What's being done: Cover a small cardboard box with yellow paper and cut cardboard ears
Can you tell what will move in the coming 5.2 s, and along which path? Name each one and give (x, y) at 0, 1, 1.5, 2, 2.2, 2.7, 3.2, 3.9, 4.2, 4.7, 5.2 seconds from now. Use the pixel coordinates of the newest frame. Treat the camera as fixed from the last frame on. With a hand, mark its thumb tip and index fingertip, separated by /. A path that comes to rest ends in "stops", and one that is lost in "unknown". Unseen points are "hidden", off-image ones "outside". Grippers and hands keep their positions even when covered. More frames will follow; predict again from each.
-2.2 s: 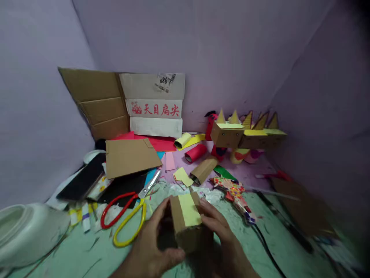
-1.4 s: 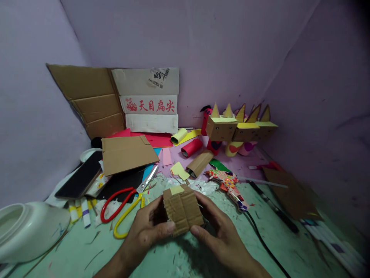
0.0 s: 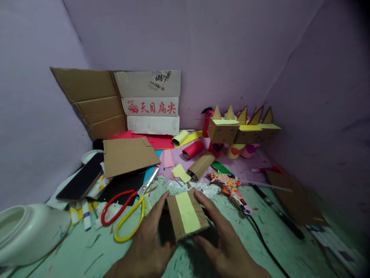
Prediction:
small cardboard box: (187, 215) (188, 220) (190, 223) (184, 212) (187, 213) (194, 209) stops
red and yellow scissors: (131, 205) (131, 205) (131, 205) (131, 205) (131, 205) (131, 205) (131, 205) (138, 200) (140, 199) (137, 186) (131, 191)
flat brown cardboard sheet: (129, 156) (129, 156) (129, 156) (129, 156) (129, 156) (129, 156) (129, 156) (129, 156) (129, 156) (122, 149) (122, 151)
left hand: (175, 236)/(167, 193) (169, 238)/(170, 197) (175, 226)/(168, 196) (173, 209)/(172, 200) (175, 209)/(177, 203) (189, 235)/(183, 190) (165, 230)/(166, 186) (126, 212)/(134, 199) (123, 215)/(138, 193) (124, 199)/(129, 182) (118, 201)/(126, 184)
right hand: (195, 235)/(197, 196) (209, 222)/(209, 229) (284, 204)/(279, 211) (251, 201)/(246, 179) (191, 245)/(194, 191) (196, 234)/(195, 193) (219, 241)/(212, 191) (186, 153)/(180, 153) (186, 136)/(182, 136) (190, 128)/(186, 129) (173, 161)/(174, 160)

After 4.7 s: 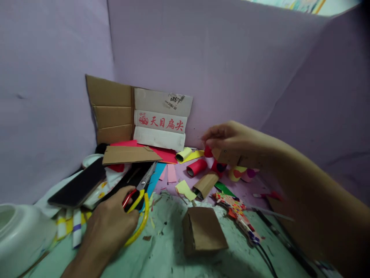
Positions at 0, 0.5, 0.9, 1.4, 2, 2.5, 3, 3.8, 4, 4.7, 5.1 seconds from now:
red and yellow scissors: (138, 198) (130, 203) (135, 203) (135, 205) (124, 209) (124, 209) (124, 209) (124, 209) (140, 206) (124, 195) (130, 194)
pink paper strip: (172, 173) (172, 173) (171, 172) (178, 162) (149, 189) (125, 186) (103, 178) (149, 203) (152, 210) stops
left hand: (128, 210)/(134, 191) (122, 211)/(131, 193) (123, 215)/(133, 199) (122, 217)/(131, 203) (149, 201)/(149, 205) unknown
right hand: (207, 143)/(202, 143) (180, 174)/(181, 174) (167, 179)/(173, 176) (177, 166)/(179, 166) (159, 198)/(167, 204) (148, 205)/(159, 208) (179, 172)/(177, 170) (159, 178)/(162, 177) (166, 170)/(168, 169) (160, 188)/(164, 190) (149, 182)/(151, 183)

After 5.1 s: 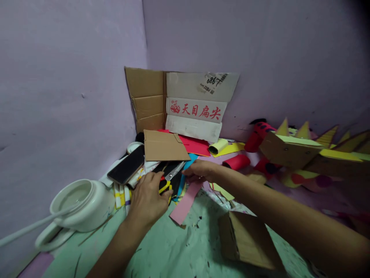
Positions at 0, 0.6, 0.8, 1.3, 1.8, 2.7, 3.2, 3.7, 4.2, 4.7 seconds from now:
red and yellow scissors: (165, 181) hidden hidden hidden (157, 178) (158, 190) stops
pale yellow paper square: hidden (176, 189) (176, 189) (176, 188) (222, 164) (276, 254) (264, 251) (258, 243) (258, 242) (261, 247)
blue paper sheet: (188, 166) (183, 163) (186, 164) (184, 164) (193, 174) stops
left hand: (170, 190)/(165, 174) (164, 178)/(165, 175) (162, 176)/(166, 172) (162, 177)/(165, 171) (173, 193)/(173, 175) (260, 233)/(245, 239) (248, 230)/(240, 243) (236, 221)/(227, 218) (237, 221)/(231, 203) (240, 222)/(236, 206)
right hand: (183, 173)/(186, 175) (186, 172)/(184, 169) (183, 190)/(185, 182) (183, 185)/(187, 178) (224, 166)/(238, 166) (286, 238)/(270, 215) (269, 238)/(254, 210) (269, 236)/(254, 211) (269, 237)/(255, 210) (267, 273)/(261, 257)

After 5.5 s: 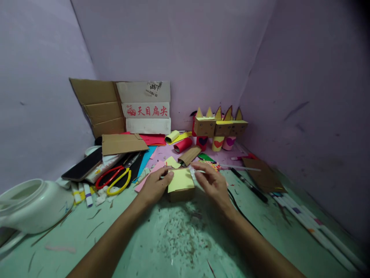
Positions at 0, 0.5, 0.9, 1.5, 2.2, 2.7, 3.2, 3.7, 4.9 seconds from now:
pale yellow paper square: (181, 180) (181, 179) (181, 179) (180, 180) (181, 172) (180, 176) (181, 178) (181, 178) (181, 181)
left hand: (174, 172)/(176, 171) (151, 165)/(149, 162) (158, 167)/(153, 183) (173, 179)/(166, 186) (169, 177)/(175, 180) (154, 168)/(161, 167) (174, 179)/(177, 172) (169, 173)/(171, 169) (167, 153)/(169, 155)
right hand: (196, 174)/(191, 168) (201, 169)/(209, 175) (196, 170)/(195, 169) (187, 172)/(192, 170) (191, 167)/(192, 167) (196, 177)/(190, 181) (200, 178)/(189, 184) (197, 176)/(192, 175) (188, 188)/(188, 177)

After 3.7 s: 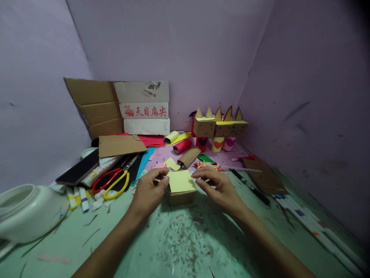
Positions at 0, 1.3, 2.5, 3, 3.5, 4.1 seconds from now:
pale yellow paper square: (181, 181) (181, 185) (182, 185) (181, 186) (180, 185) (131, 169)
left hand: (168, 177)/(170, 172) (166, 154)/(168, 157) (170, 177)/(171, 170) (170, 178)/(172, 172) (169, 180)/(167, 177) (127, 166)/(129, 166)
right hand: (198, 179)/(192, 178) (189, 192)/(188, 180) (182, 200)/(183, 170) (183, 196)/(183, 173) (182, 199)/(184, 171) (190, 131)/(183, 135)

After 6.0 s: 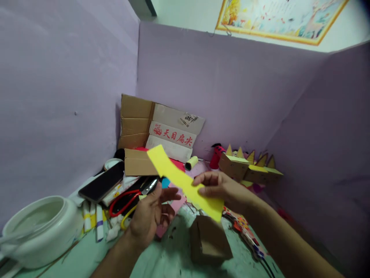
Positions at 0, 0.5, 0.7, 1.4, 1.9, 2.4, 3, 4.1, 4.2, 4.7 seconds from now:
bright yellow paper strip: (184, 182) (202, 227) (207, 228) (197, 220) (192, 218) (223, 268) (241, 269) outside outside (218, 267)
left hand: (163, 183)/(175, 192) (202, 217)/(192, 219) (212, 230)/(201, 233) (201, 223)/(190, 230) (195, 219)/(186, 225) outside outside/(224, 236) outside outside outside/(225, 250)
right hand: (197, 190)/(194, 183) (238, 246)/(230, 225) (244, 253)/(236, 236) (247, 253)/(236, 230) (240, 248)/(234, 227) outside outside/(275, 272) outside outside (261, 254)/(239, 277)

